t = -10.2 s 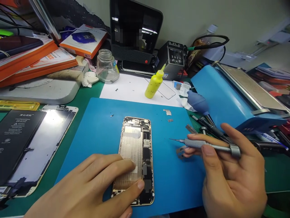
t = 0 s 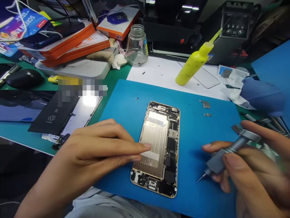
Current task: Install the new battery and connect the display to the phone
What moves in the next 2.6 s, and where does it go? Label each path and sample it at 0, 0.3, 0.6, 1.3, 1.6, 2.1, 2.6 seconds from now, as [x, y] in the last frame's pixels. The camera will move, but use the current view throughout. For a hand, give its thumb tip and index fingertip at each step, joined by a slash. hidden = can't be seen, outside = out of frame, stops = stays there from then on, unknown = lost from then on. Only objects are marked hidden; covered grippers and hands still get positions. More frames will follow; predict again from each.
silver precision screwdriver: hidden [227, 157] [233, 160] [237, 163] [233, 163] [236, 163] [239, 164]
left hand: [137, 151]/[155, 143] [122, 135]/[132, 158] [101, 134]/[86, 167] [132, 101]/[133, 100] [144, 81]/[140, 70] unknown

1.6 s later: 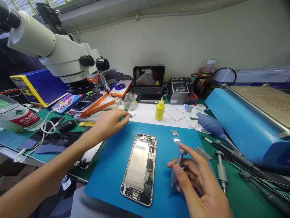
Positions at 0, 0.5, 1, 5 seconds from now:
silver precision screwdriver: [177, 168] [178, 168] [178, 168] [167, 184]
small metal connector bracket: [177, 140] [177, 140] [177, 140] [151, 176]

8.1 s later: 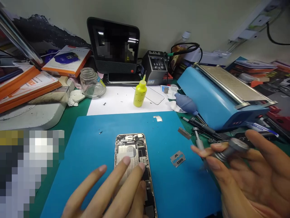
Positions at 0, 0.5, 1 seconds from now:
silver precision screwdriver: [224, 153] [193, 140] [192, 137]
right hand: [202, 154]/[234, 129] [188, 140]/[197, 135] [185, 133]/[192, 122]

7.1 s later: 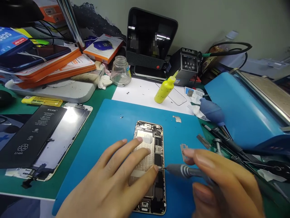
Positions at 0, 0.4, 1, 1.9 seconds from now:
silver precision screwdriver: [193, 173] [212, 167] [240, 160] [177, 166]
left hand: [150, 190]/[156, 167] [138, 173]/[156, 167] [136, 171]/[157, 164] [136, 169]/[158, 164]

